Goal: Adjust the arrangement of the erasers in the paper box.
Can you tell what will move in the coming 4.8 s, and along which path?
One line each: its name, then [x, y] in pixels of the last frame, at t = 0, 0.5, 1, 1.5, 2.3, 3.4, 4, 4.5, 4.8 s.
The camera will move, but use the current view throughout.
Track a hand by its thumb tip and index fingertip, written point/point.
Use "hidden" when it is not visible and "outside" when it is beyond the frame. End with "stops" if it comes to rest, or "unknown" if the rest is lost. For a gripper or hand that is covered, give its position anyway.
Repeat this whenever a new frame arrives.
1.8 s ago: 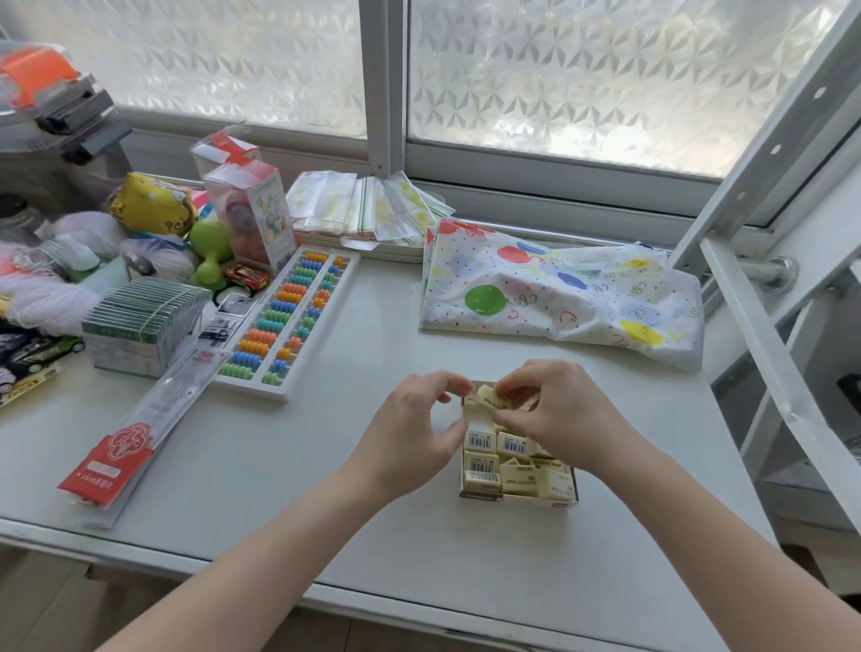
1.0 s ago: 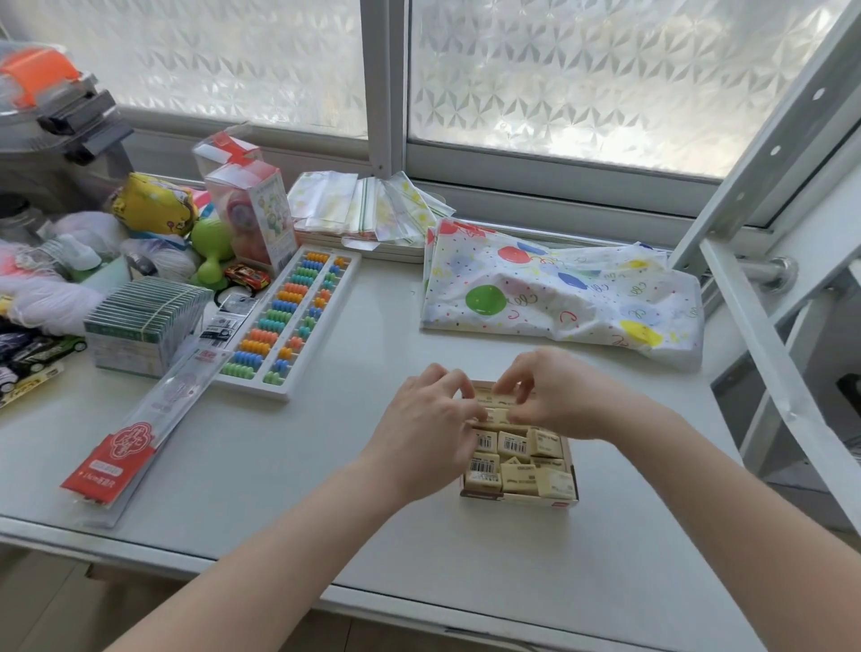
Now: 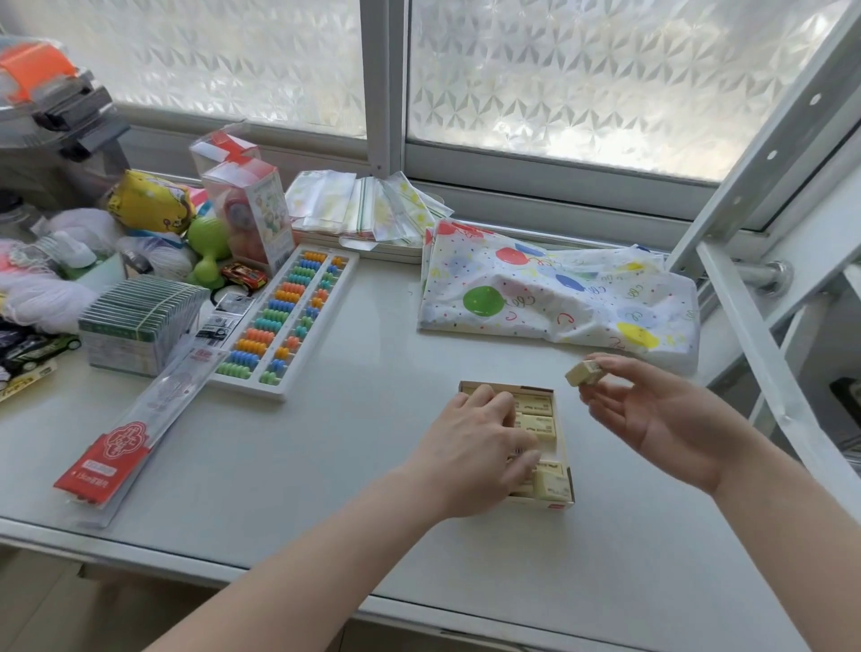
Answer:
small cream eraser: [583, 372] [564, 415] [530, 437] [529, 438] hidden hidden hidden hidden hidden
small cream eraser: [513, 453] [511, 438] [489, 432] [490, 434] [511, 418] [513, 434] [515, 433] [508, 439] [505, 440]
small cream eraser: [480, 441] [480, 441] [480, 441] [480, 441] [480, 441] [487, 441] [465, 427] stops
left hand: [545, 447]/[535, 449] [538, 446]/[533, 423] [495, 441]/[499, 423] [490, 441]/[496, 426] [490, 434]/[492, 382] [493, 426]/[484, 402] [480, 415]/[494, 415] [471, 428]/[479, 415] [461, 432]/[468, 408]
right hand: [599, 364]/[582, 361] [572, 438]/[562, 416] [538, 426]/[538, 430] [510, 430]/[518, 429] [510, 428]/[503, 414] [518, 447]/[508, 428] [510, 442]/[502, 426] [504, 441]/[487, 418] [507, 439]/[496, 429]

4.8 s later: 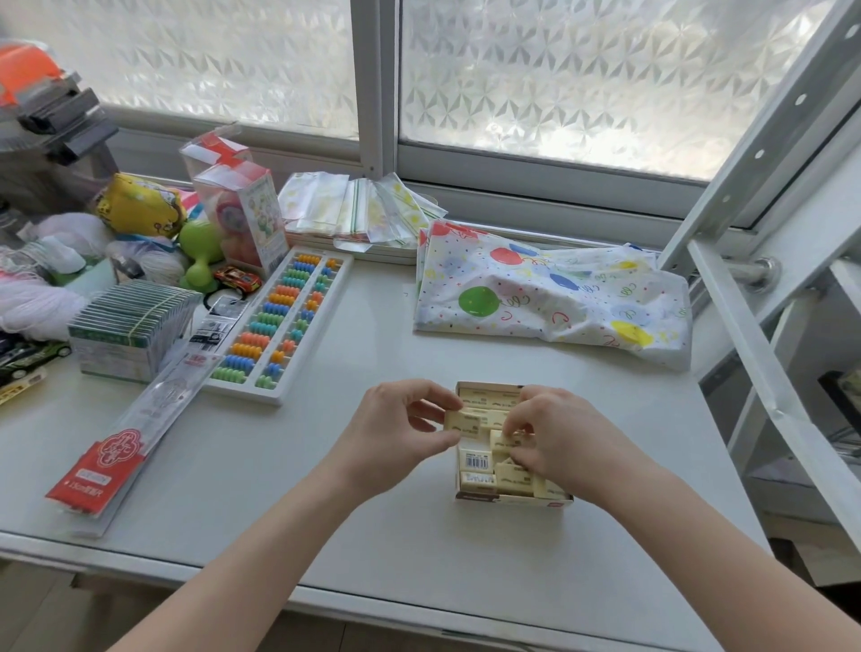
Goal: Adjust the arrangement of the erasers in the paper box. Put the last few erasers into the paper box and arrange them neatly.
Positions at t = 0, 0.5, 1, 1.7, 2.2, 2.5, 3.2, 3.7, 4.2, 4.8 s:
small cream eraser: [463, 423] [471, 431] [475, 436] [481, 438] hidden hidden hidden hidden hidden hidden
small cream eraser: [548, 480] [548, 480] [548, 480] [548, 480] [547, 477] [548, 474] [547, 457] [548, 460] [563, 429] [544, 455]
left hand: [460, 433]/[466, 408] [482, 437]/[483, 414] [475, 424]/[484, 424] [503, 428]/[486, 411] [510, 436]/[488, 409] [509, 435]/[489, 409] [514, 438]/[489, 414] [510, 438]/[489, 411] [519, 426]/[529, 420] [506, 445]/[521, 453]
right hand: [505, 439]/[494, 429] [475, 439]/[469, 426] [475, 439]/[473, 433] [553, 439]/[557, 444] [547, 462]/[541, 456] [536, 464]/[531, 453] [548, 460]/[521, 462] [550, 464]/[531, 471] [568, 431]/[551, 399] [548, 447]/[548, 446]

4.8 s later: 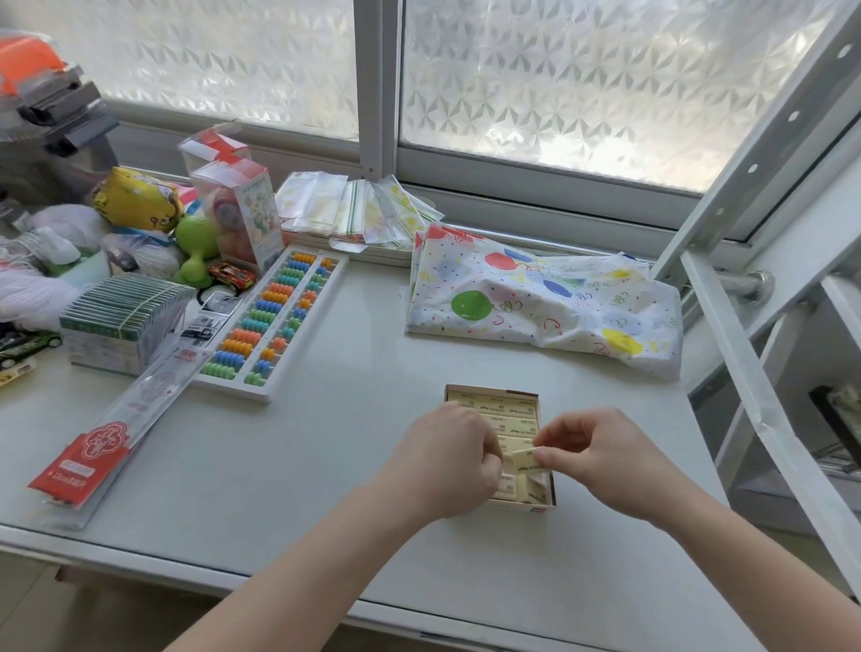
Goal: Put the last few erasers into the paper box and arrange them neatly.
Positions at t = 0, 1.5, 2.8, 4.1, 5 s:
small cream eraser: [506, 485] [495, 458] [498, 412] [503, 445] [488, 463]
small cream eraser: [465, 465] [465, 465] [465, 465] [464, 458] [449, 438]
left hand: [490, 449]/[505, 457] [501, 438]/[497, 432] [495, 427]/[504, 399] [477, 458]/[491, 457] [438, 439]/[446, 422]
right hand: [532, 453]/[533, 452] [505, 449]/[524, 454] [502, 403]/[500, 407] [502, 458]/[502, 434] [471, 460]/[455, 453]

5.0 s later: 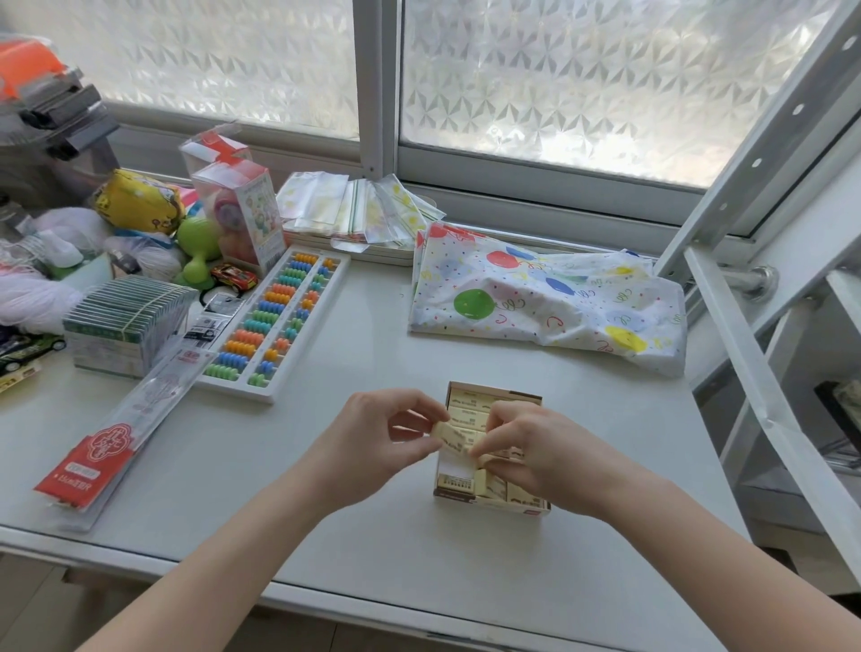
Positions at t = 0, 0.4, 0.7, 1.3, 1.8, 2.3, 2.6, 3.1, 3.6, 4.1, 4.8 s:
small cream eraser: [453, 437] [460, 455] [458, 462] [460, 461] [463, 464] hidden hidden hidden hidden hidden hidden
small cream eraser: [455, 483] [455, 483] [455, 483] [455, 483] [455, 483] hidden hidden hidden [461, 480] [468, 481] [461, 438]
left hand: [442, 438]/[450, 421] [465, 458]/[472, 440] [474, 459]/[471, 444] [473, 466]/[462, 451] [450, 437]/[456, 450] [474, 484]/[475, 478] [495, 467]/[470, 478] [469, 475]/[472, 480] [473, 482]/[466, 478] [467, 465]/[454, 469] [462, 428]/[454, 433]
right hand: [476, 459]/[459, 452] [500, 442]/[486, 431] [501, 448]/[489, 441] [502, 451]/[493, 447] [483, 474]/[478, 466] [482, 490]/[481, 483] [498, 477]/[493, 471] [489, 482]/[472, 462] [492, 492]/[493, 480] [496, 489]/[493, 481] [466, 485]/[455, 482]

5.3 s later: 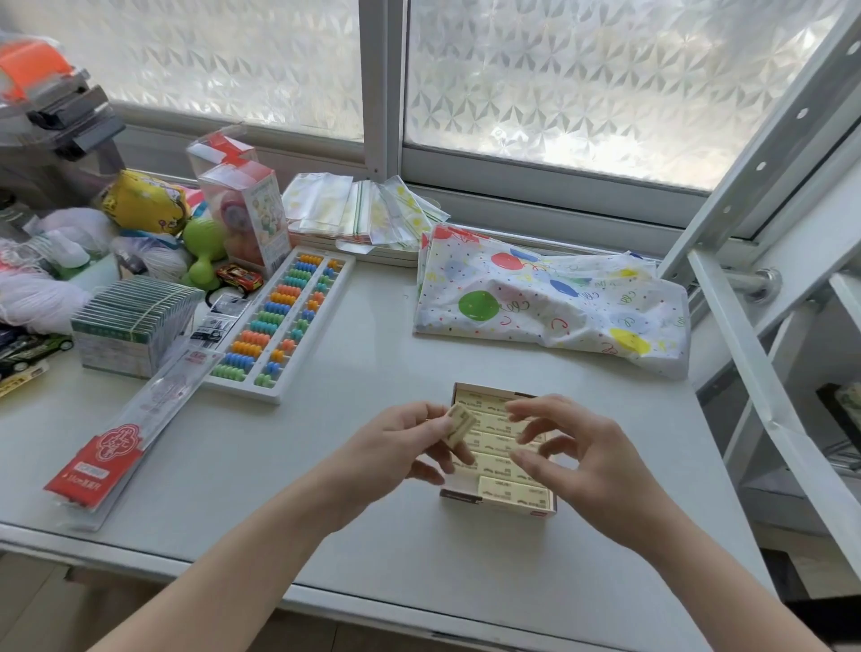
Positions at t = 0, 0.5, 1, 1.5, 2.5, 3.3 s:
small cream eraser: [457, 423] [509, 426] [465, 467] [464, 485] [461, 484] [472, 482]
left hand: [450, 416]/[474, 428] [440, 419]/[463, 417] [460, 448]/[469, 450] [463, 469]/[478, 473] [468, 497]/[467, 424] [469, 392]/[468, 388]
right hand: [511, 456]/[500, 417] [499, 445]/[503, 426] [454, 478]/[453, 465] [474, 489]/[461, 491] [460, 478]/[442, 470] [552, 437]/[536, 412]

